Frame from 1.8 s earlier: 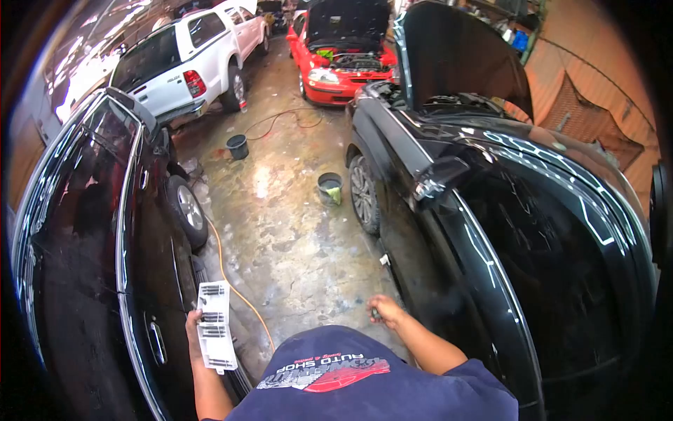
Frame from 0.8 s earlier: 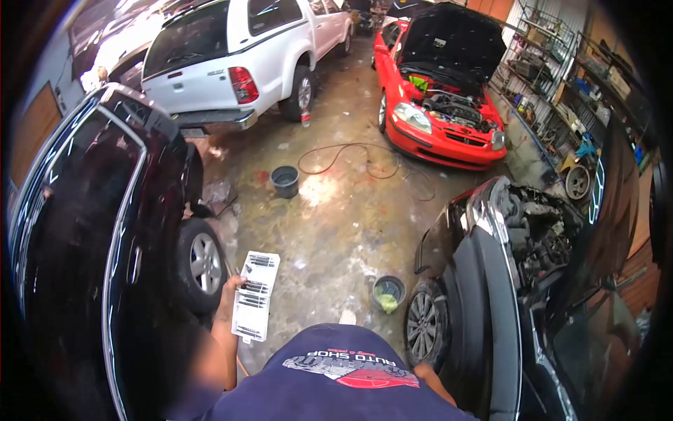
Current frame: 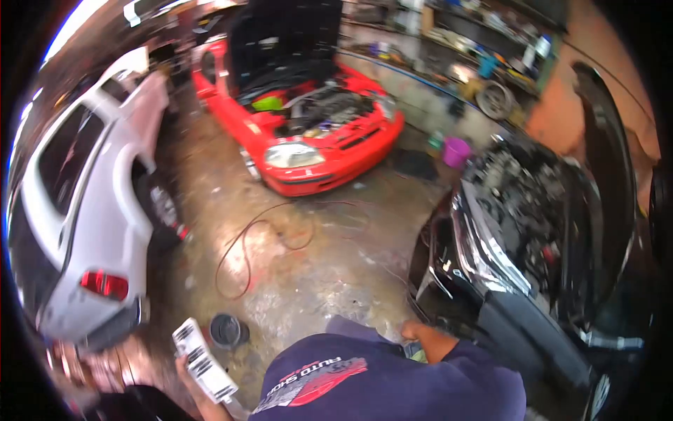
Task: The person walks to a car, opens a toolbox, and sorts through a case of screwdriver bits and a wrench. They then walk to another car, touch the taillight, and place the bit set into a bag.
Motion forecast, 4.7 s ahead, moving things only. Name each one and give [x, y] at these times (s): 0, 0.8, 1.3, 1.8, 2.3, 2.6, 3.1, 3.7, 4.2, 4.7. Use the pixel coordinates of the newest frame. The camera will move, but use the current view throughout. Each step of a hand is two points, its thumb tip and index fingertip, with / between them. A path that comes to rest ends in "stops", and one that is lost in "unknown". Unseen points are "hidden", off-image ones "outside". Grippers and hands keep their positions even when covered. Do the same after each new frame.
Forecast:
white plastic bit case: [204, 361] [166, 181] [159, 137] [157, 118] [157, 100] [160, 93] [162, 85] [163, 77] [161, 74] [163, 66]
metal socket wrench: hidden hidden hidden [152, 117] [153, 100] [157, 93] [159, 85] [160, 76] [158, 74] [161, 66]
stubby dark screwdriver handle: hidden hidden [268, 168] [196, 112] [189, 104] [184, 93] [180, 86] hidden hidden hidden
left hand: [182, 352]/[193, 343] [156, 169]/[163, 171] [153, 133]/[157, 135] [153, 116]/[156, 117] [155, 98]/[158, 100] [158, 91]/[161, 93] [160, 83]/[163, 85] [160, 76]/[164, 77] [159, 73]/[161, 74] [161, 65]/[164, 65]
right hand: [407, 328]/[408, 328] [248, 168]/[248, 170] [263, 167]/[264, 169] [194, 112]/[194, 114] [187, 104]/[188, 104] [182, 93]/[182, 94] [178, 86]/[178, 87] [183, 80]/[183, 81] [177, 76]/[178, 77] [183, 73]/[183, 73]

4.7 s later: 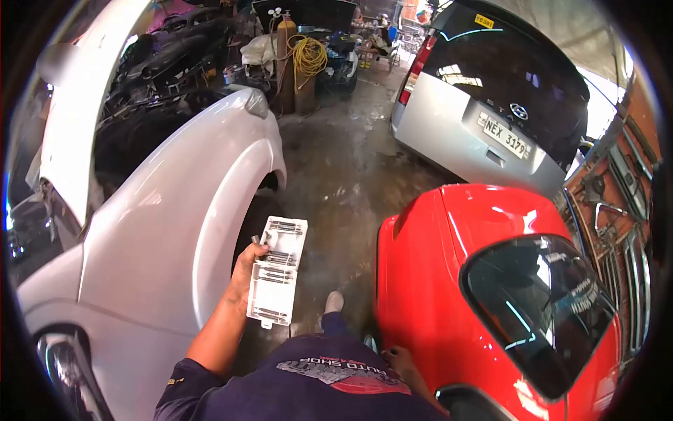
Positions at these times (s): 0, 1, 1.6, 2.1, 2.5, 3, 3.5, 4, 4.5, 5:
white plastic bit case: [277, 270] [326, 58] [346, 42] [343, 37] [349, 38] [352, 40] [362, 35] stops
metal socket wrench: [256, 242] [317, 52] [338, 37] [336, 34] [343, 36] [346, 39] [358, 35] [359, 38] hidden hidden
stubby dark screwdriver handle: hidden hidden [377, 75] hidden hidden hidden [371, 39] [371, 40] [369, 39] [366, 38]
left hand: [266, 243]/[288, 242] [321, 51]/[329, 55] [341, 37]/[346, 40] [340, 34]/[343, 36] [346, 35]/[348, 37] [348, 38]/[349, 40] [359, 34]/[360, 35] [359, 36]/[359, 38] [354, 43]/[348, 41] [350, 39]/[347, 38]
right hand: [383, 348]/[383, 352] [382, 120]/[381, 123] [376, 74]/[375, 75] [379, 77]/[379, 79] [385, 75]/[385, 77] [378, 53]/[377, 54] [369, 38]/[368, 40] [368, 39]/[366, 41] [366, 38]/[364, 40] [363, 37]/[361, 39]

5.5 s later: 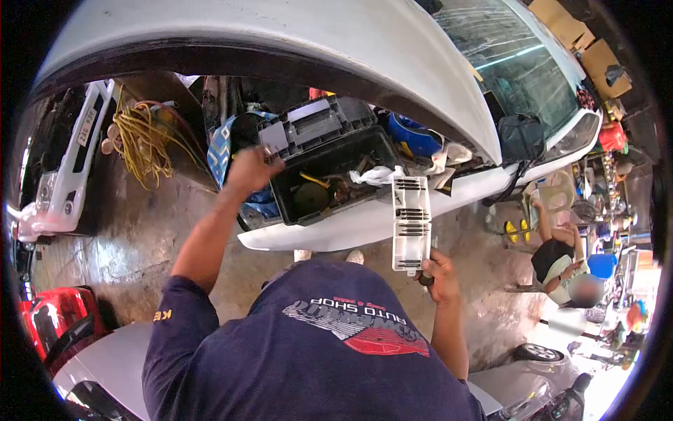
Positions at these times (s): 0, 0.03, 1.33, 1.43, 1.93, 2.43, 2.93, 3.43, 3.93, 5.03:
white plastic bit case: [411, 222] [410, 223] [290, 213] [275, 216] [203, 246] [200, 255] [197, 248] [208, 229] [221, 219] [230, 220]
black toolbox with yellow handle: [331, 168] [313, 159] stops
metal socket wrench: hidden hidden [275, 244] [257, 238] [194, 264] [192, 270] [187, 263] [195, 242] [204, 230] [210, 225]
stubby dark screwdriver handle: [425, 280] [424, 279] hidden hidden hidden hidden hidden hidden [283, 234] [276, 230]
holder strip of dark screwdriver bits: hidden hidden hidden hidden hidden hidden hidden [321, 155] [259, 221] [246, 213]
left hand: [281, 161]/[274, 148] [290, 174]/[283, 160] [283, 221]/[294, 222] [269, 218]/[279, 214] [197, 249]/[206, 240] [193, 258]/[203, 251] [191, 250]/[201, 243] [200, 232]/[213, 224] [215, 226]/[229, 209] [236, 231]/[232, 200]
right hand: [424, 259]/[418, 250] [423, 259]/[417, 250] [324, 233]/[317, 230] [305, 236]/[299, 234] [320, 182]/[320, 179] [324, 181]/[329, 175] [322, 183]/[324, 177] [322, 154]/[322, 151] [259, 217]/[259, 208] [253, 203]/[254, 197]

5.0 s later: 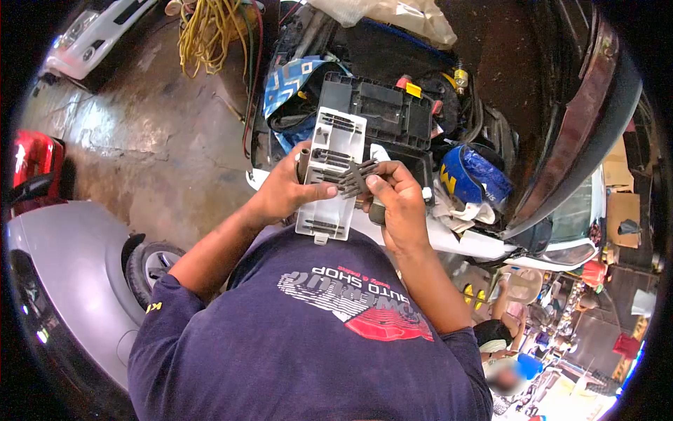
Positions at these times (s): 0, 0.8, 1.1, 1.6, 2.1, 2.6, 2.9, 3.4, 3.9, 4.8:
white plastic bit case: [330, 175] [339, 175] [342, 176] [343, 178] [339, 176] [340, 179] [339, 181] [336, 180] [336, 184] [332, 184]
metal socket wrench: [303, 166] [315, 171] [315, 170] [319, 168] [309, 168] [306, 162] [305, 162] [307, 163] stops
stubby dark screwdriver handle: [377, 212] [377, 210] [378, 213] [380, 213] [425, 213] [398, 224] [387, 241] [376, 235] hidden hidden
holder strip of dark screwdriver bits: [354, 179] [351, 179] [353, 179] [349, 176] [346, 173] stops
single dark screwdriver bit: hidden hidden hidden hidden [405, 182] [357, 221] [343, 230] [333, 225] [330, 227] [327, 224]
left hand: [337, 190]/[338, 156] [343, 187]/[341, 178] [348, 179]/[341, 181] [352, 185]/[346, 182] [344, 175]/[339, 180] [340, 161]/[337, 176] [342, 161]/[337, 175] [342, 165]/[338, 173] [350, 169]/[338, 181] [349, 168]/[340, 177]
right hand: [370, 176]/[371, 170] [363, 181]/[369, 175] [366, 178]/[372, 175] [364, 179]/[368, 175] [422, 171]/[425, 163] [372, 222]/[377, 215] [360, 236]/[367, 233] [356, 231]/[360, 223] [347, 231]/[349, 223] [344, 227]/[349, 219]

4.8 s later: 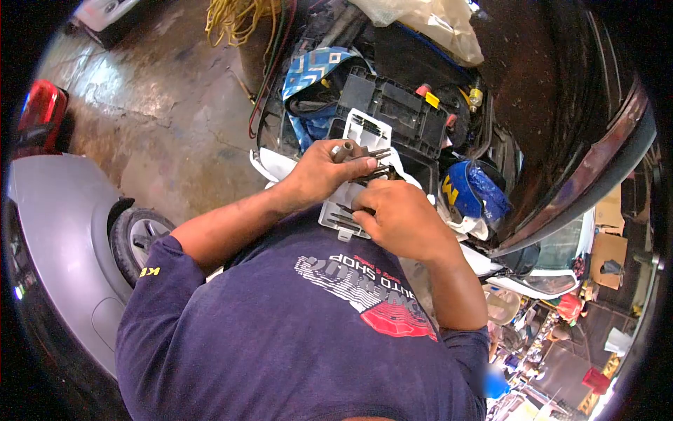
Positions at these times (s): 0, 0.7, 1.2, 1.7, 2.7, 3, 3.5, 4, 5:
stubby dark screwdriver handle: hidden hidden [426, 216] [425, 212] hidden hidden hidden hidden [408, 231]
single dark screwdriver bit: [345, 208] [348, 210] [351, 213] [352, 216] [349, 215] [348, 215] [347, 214] [352, 216] [408, 193]
left hand: [375, 162]/[364, 169] [379, 162]/[366, 170] [370, 157]/[361, 168] [369, 155]/[370, 167] [366, 157]/[371, 168] [369, 164]/[364, 173] [371, 178]/[366, 172] [371, 177]/[366, 171] [368, 173]/[362, 172]
right hand: [360, 214]/[366, 208] [367, 214]/[370, 209] [410, 212]/[403, 197] [403, 205]/[402, 186] [365, 231]/[372, 226] [359, 228]/[367, 225] [359, 221]/[363, 218] [363, 218]/[363, 212] [416, 194]/[409, 182]

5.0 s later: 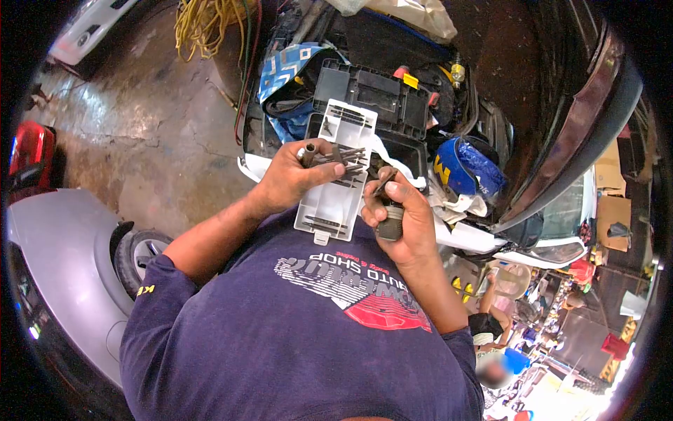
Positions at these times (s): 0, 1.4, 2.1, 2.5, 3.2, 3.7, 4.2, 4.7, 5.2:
white plastic bit case: [335, 171] [337, 170] [339, 169] [339, 169] [347, 171] [345, 172] [346, 174] [353, 176] [358, 176]
metal socket wrench: [306, 154] [312, 153] [315, 153] [313, 151] [312, 148] [317, 147] [328, 151] [339, 155] [340, 160]
stubby dark screwdriver handle: [390, 222] [397, 216] [403, 216] [412, 212] [398, 210] [398, 180] hidden hidden hidden
holder strip of dark screwdriver bits: [340, 161] [345, 160] [348, 158] [347, 158] [346, 158] [347, 159] [352, 162] [367, 164] [367, 166]
single dark screwdriver bit: [385, 182] [401, 187] [412, 178] [411, 179] [393, 174] [368, 169] hidden hidden hidden
left hand: [342, 167]/[336, 166] [346, 166]/[341, 163] [347, 167]/[345, 163] [347, 164]/[344, 163] [340, 153]/[345, 165] [344, 149]/[351, 158] [331, 130]/[355, 157] [368, 182]/[368, 166] [368, 178]/[369, 165]
right hand: [394, 181]/[386, 171] [417, 177]/[406, 177] [427, 177]/[414, 173] [427, 179]/[425, 170] [396, 171]/[396, 150] [373, 170]/[375, 164] [370, 169]/[371, 173] [380, 178]/[384, 181] [387, 174]/[388, 177]

